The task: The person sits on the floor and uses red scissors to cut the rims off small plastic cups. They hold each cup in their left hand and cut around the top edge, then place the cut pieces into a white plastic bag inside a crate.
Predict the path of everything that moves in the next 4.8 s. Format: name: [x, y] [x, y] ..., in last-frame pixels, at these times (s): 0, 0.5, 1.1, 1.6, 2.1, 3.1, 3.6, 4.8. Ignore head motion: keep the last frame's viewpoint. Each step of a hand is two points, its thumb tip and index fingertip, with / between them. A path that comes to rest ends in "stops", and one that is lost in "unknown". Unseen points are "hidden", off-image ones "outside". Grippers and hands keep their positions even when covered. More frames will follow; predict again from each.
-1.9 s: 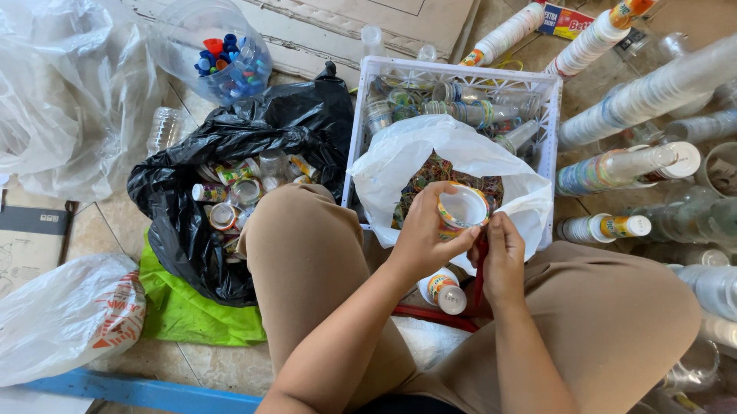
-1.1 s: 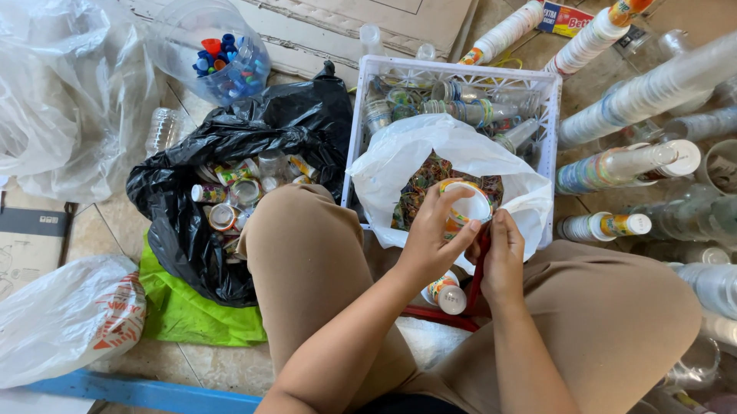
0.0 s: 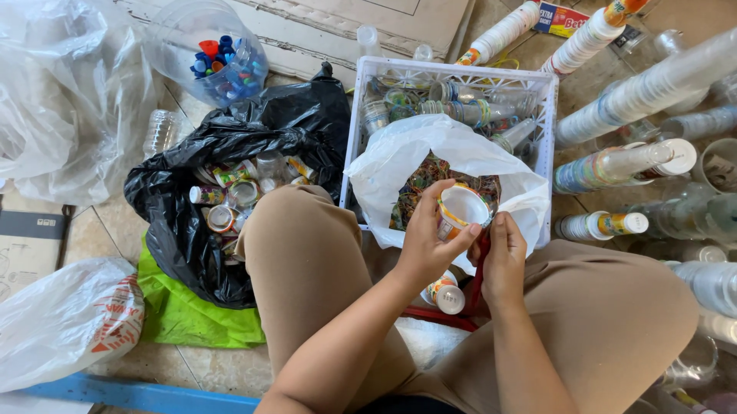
left hand: [480, 229]/[455, 180] [480, 228]/[452, 187] [480, 226]/[451, 183] [478, 226]/[461, 192] [479, 220]/[467, 192] [480, 219]/[471, 179] [473, 217]/[462, 178] [478, 221]/[476, 187]

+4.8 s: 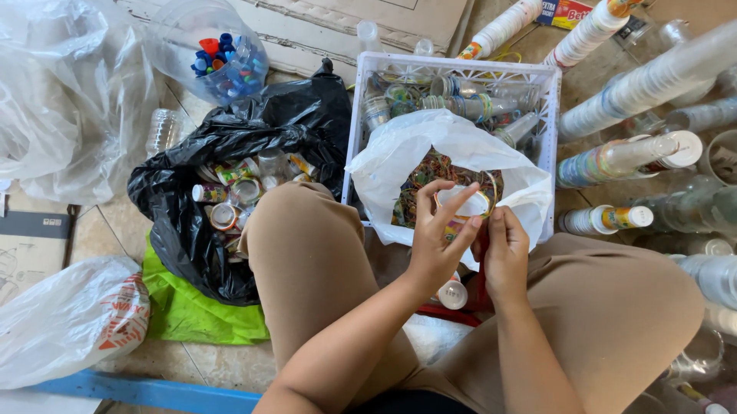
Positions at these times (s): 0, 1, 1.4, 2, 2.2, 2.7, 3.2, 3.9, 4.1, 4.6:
red scissors: [484, 241] [488, 241] [479, 243] [481, 244] [483, 244] [475, 246] [477, 244] [480, 242] [477, 241] [505, 266]
left hand: [479, 217]/[476, 182] [475, 213]/[460, 165] [474, 210]/[452, 161] [484, 219]/[451, 168] [466, 209]/[454, 169] [467, 208]/[455, 169] [475, 212]/[462, 174] [470, 211]/[467, 172] [472, 210]/[466, 172] [419, 176]/[431, 160]
right hand: [500, 207]/[480, 234] [510, 204]/[490, 231] [495, 211]/[476, 238] [497, 210]/[478, 238] [499, 207]/[480, 235] [489, 213]/[472, 239] [487, 212]/[470, 237] [497, 208]/[479, 232] [491, 210]/[475, 234] [495, 222]/[489, 203]

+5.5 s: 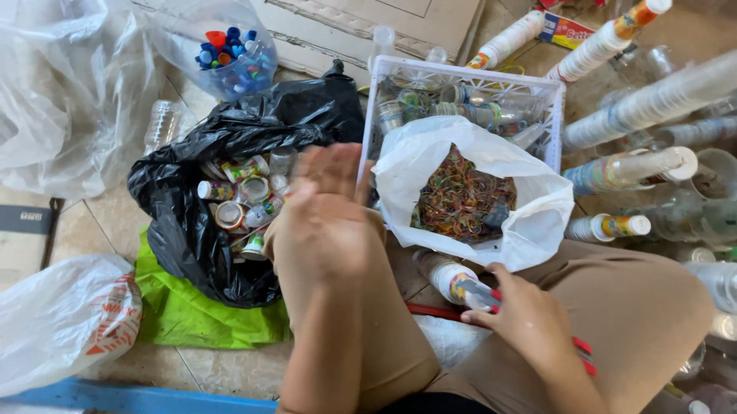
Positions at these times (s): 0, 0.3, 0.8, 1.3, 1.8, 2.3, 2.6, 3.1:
red scissors: [532, 322] [530, 242] [485, 205] [490, 207] [498, 202] [558, 250] [551, 251] [513, 239]
orange-labelled plastic cup: hidden hidden hidden hidden [212, 237] [492, 176] [478, 175] [460, 165]
left hand: [308, 189]/[312, 149] [142, 257]/[120, 257] [264, 255]/[234, 249] [277, 265]/[250, 257] [185, 258]/[215, 227] [462, 165]/[503, 164] [474, 191]/[470, 132] [451, 170]/[445, 147]
right hand: [467, 315]/[496, 272] [505, 250]/[512, 223] [466, 207]/[458, 169] [469, 205]/[462, 188] [474, 196]/[475, 182] [556, 211]/[536, 187] [547, 203]/[544, 192] [516, 206]/[507, 200]

